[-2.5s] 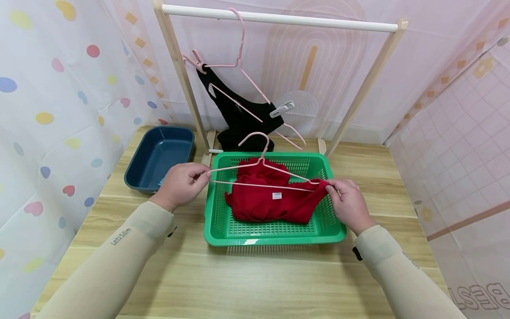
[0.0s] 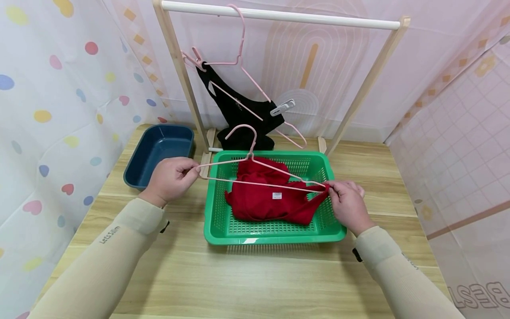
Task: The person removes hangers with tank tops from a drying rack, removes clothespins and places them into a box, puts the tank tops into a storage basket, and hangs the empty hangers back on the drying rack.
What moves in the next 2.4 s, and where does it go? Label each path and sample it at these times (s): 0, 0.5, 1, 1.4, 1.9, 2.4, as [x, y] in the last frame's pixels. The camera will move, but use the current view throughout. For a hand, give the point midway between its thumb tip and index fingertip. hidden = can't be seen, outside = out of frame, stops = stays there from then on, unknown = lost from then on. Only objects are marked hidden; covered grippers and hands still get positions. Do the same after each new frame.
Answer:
pink wire hanger: [253, 170] [254, 169] [257, 168] [262, 165] [274, 156] [303, 140]
left hand: [189, 171] [187, 171] [192, 169] [197, 165] [206, 157] [224, 139]

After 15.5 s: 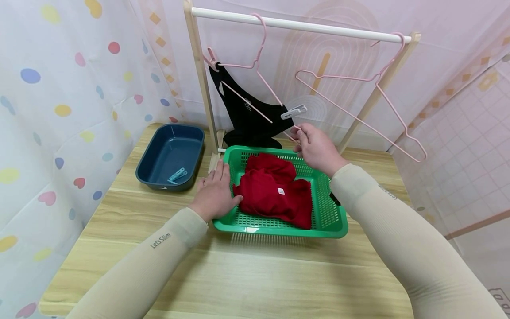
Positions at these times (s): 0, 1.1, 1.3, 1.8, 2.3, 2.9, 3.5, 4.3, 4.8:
pink wire hanger with clothespins: [253, 86] [259, 83] [262, 81] [271, 79] [280, 82] [290, 93] [293, 120] [292, 152] [293, 160]
black tank top: [251, 118] [255, 117] [257, 115] [262, 114] [267, 116] [272, 124] [275, 139] [279, 152] [281, 157]
right hand: [282, 134] [293, 128] [296, 129] [303, 129] [312, 134] [322, 146] [327, 164] [330, 188] [333, 194]

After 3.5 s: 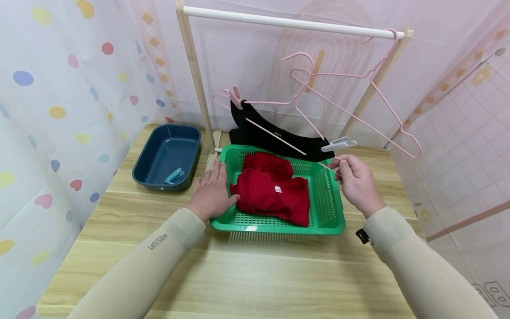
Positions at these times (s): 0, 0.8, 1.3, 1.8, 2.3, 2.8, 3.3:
pink wire hanger with clothespins: [288, 118] [288, 150] [289, 159] [290, 166] [291, 170] [292, 173] [293, 175]
black tank top: [271, 137] [275, 151] [277, 156] [278, 161] [280, 163] stops
right hand: [322, 162] [326, 185] [329, 191] [334, 197] [339, 198] stops

